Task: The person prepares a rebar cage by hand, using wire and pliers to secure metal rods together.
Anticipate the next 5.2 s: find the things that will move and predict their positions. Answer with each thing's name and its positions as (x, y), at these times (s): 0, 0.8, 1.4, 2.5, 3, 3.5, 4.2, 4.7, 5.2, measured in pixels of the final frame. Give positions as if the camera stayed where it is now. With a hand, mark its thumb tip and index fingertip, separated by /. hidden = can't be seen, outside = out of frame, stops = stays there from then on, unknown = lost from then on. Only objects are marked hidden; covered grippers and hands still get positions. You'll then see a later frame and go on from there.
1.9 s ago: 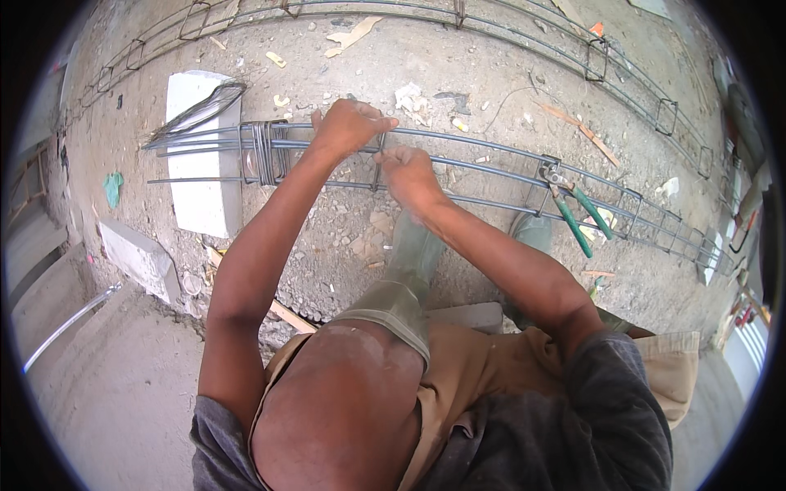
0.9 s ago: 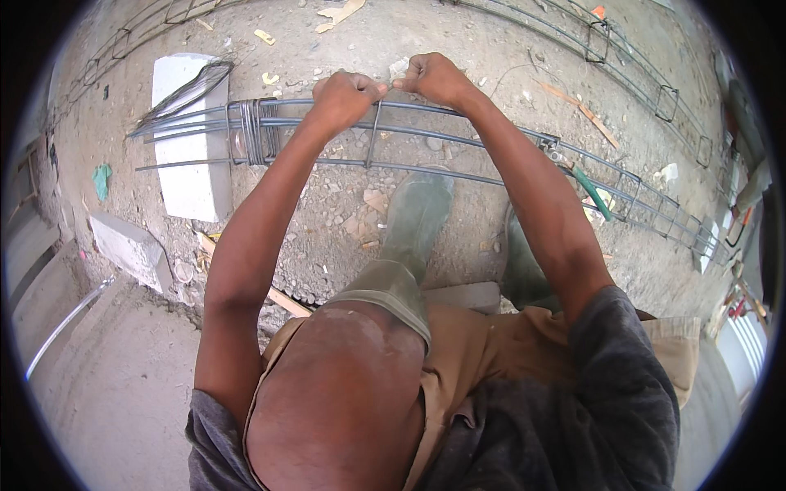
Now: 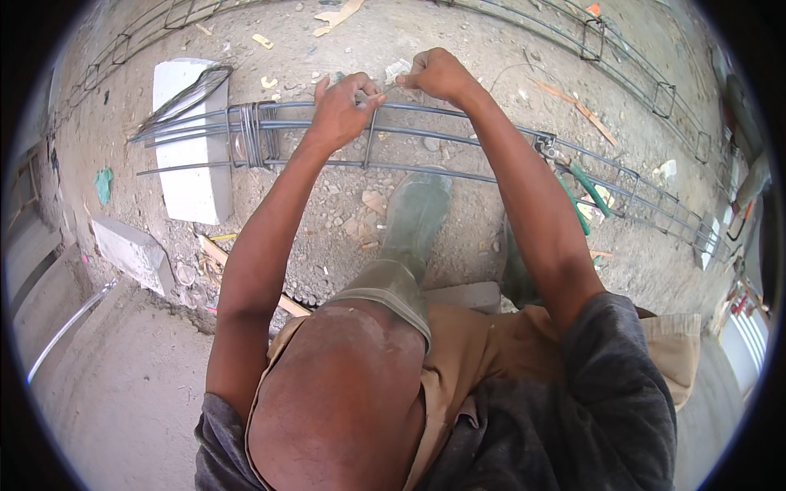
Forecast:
green-handled pliers: (575, 179) (575, 179) (575, 179) (575, 179) (575, 179) (564, 175) (445, 63) (421, 48) (420, 46)
left hand: (381, 98)/(369, 97) (372, 96)/(366, 98) (376, 100)/(373, 98) (384, 100)/(384, 101) (387, 109)/(376, 105) (384, 97)/(374, 97) (391, 112)/(378, 98) (393, 111)/(379, 93) (395, 108)/(378, 88)
right hand: (395, 82)/(415, 84) (383, 139)/(384, 143) (386, 125)/(391, 126) (409, 110)/(414, 105) (453, 98)/(479, 91) (594, 203)/(595, 174) (487, 33)/(476, 31) (458, 7)/(432, 10) (459, 7)/(428, 5)

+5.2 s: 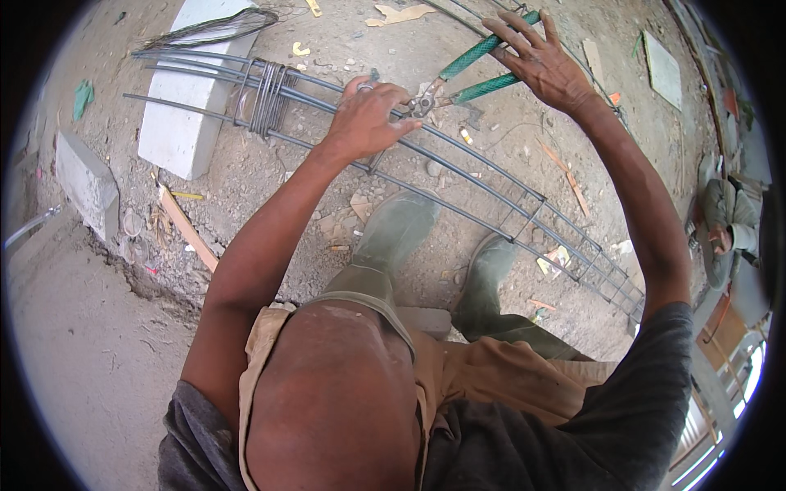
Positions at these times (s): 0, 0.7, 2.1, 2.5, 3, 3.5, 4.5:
green-handled pliers: (467, 77) (464, 77) (512, 92) (507, 85) (512, 103) (494, 71) (510, 96)
left hand: (416, 124)/(405, 98) (418, 121)/(405, 94) (506, 107)/(510, 69) (523, 99)/(507, 70) (515, 119)/(509, 96) (511, 68)/(495, 48) (513, 109)/(508, 73)
right hand: (514, 57)/(489, 44) (511, 64)/(499, 49) (549, 112)/(544, 104) (557, 98)/(553, 85) (542, 112)/(535, 83) (539, 61)/(536, 48) (566, 125)/(562, 114)

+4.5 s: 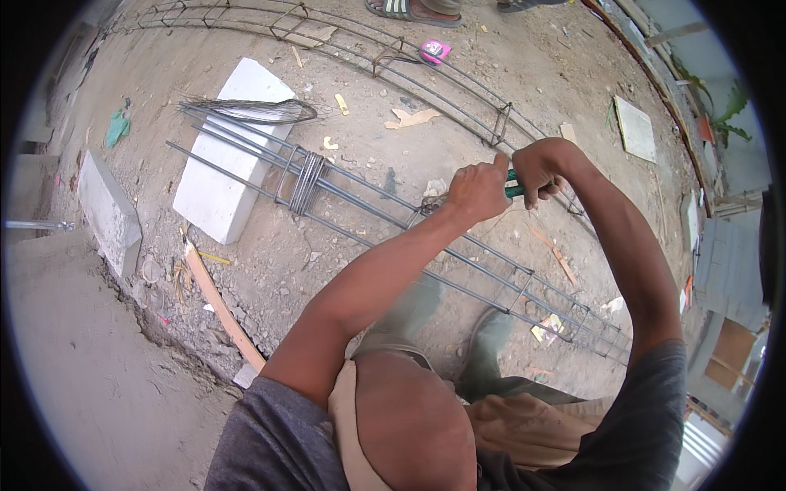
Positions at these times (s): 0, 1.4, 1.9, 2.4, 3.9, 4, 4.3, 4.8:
green-handled pliers: (497, 188) (490, 185) (471, 176) (472, 179) (508, 195) (512, 195) (501, 191) (521, 218)
left hand: (500, 199)/(495, 169) (503, 205)/(492, 182) (498, 177)/(497, 166) (502, 186)/(496, 167) (490, 196)/(495, 163) (493, 195)/(499, 164) (486, 202)/(487, 176) (485, 222)/(493, 190)
right hand: (542, 206)/(539, 197) (527, 189)/(516, 175) (506, 156)/(501, 147) (505, 163)/(501, 151) (524, 217)/(524, 209) (524, 215)/(525, 206) (517, 196)/(513, 183) (520, 225)/(532, 222)

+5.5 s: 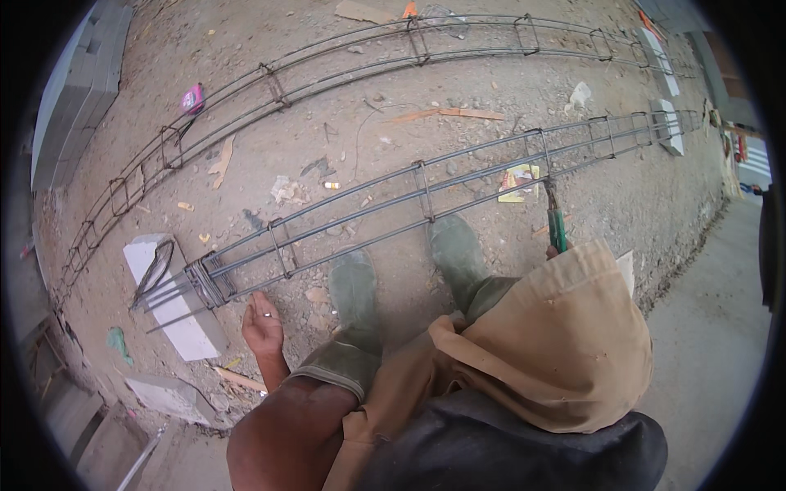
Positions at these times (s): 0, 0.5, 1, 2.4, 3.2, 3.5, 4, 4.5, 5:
green-handled pliers: (556, 223) (526, 228) stops
partly tied rebar cage: (356, 217) (349, 224) (359, 206) (386, 204) (348, 202) (343, 200) (350, 214) (345, 236) (345, 234)
white concrete block: (172, 298) (172, 298) (172, 298) (200, 291) (292, 208) (301, 205) stops
bundle of tie wire: (154, 273) (154, 273) (154, 273) (176, 258) (254, 164) (258, 159) (262, 153) (262, 153) (257, 165)
bunch of steel stirrups: (208, 282) (211, 295) (198, 299) (197, 309) (174, 305) (180, 296) (181, 303) (178, 313) hidden
left hand: (249, 307)/(254, 293) (240, 269)/(241, 245) (237, 270)/(238, 243) (185, 311)/(180, 312) (284, 267)/(268, 248) (313, 264)/(286, 239) (322, 322)/(321, 298) (259, 64)/(251, 80) (243, 52)/(227, 53)
right hand: (555, 247)/(555, 240) (501, 187)/(487, 177) (474, 147)/(443, 136) (498, 145)/(469, 137) (484, 135)/(447, 125) (476, 135)/(439, 126) (483, 146)/(446, 136) (477, 160)/(440, 154) (479, 161)/(444, 152)

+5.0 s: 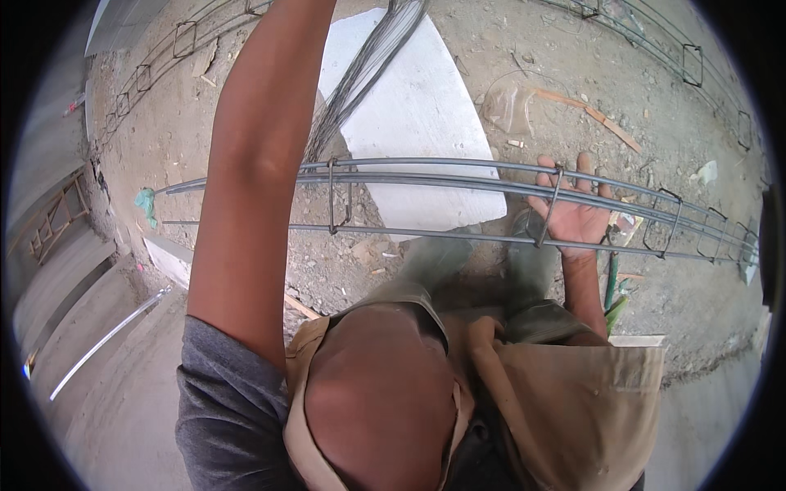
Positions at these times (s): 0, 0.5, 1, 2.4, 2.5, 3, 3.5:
partly tied rebar cage: (445, 184) (446, 177) (447, 170) (443, 153) stops
white concrete block: (411, 123) (423, 128) (450, 112) stops
bundle of tie wire: (368, 64) (376, 72) (415, 60) stops
bunch of steel stirrups: hidden hidden hidden (270, 158) (252, 165) (190, 173) (194, 170)
left hand: outside (386, 15)/(357, 16) (372, 14)/outside (255, 158)/(233, 148) (236, 163)/(213, 157) (176, 178)/(170, 175) (190, 186)/(190, 179)

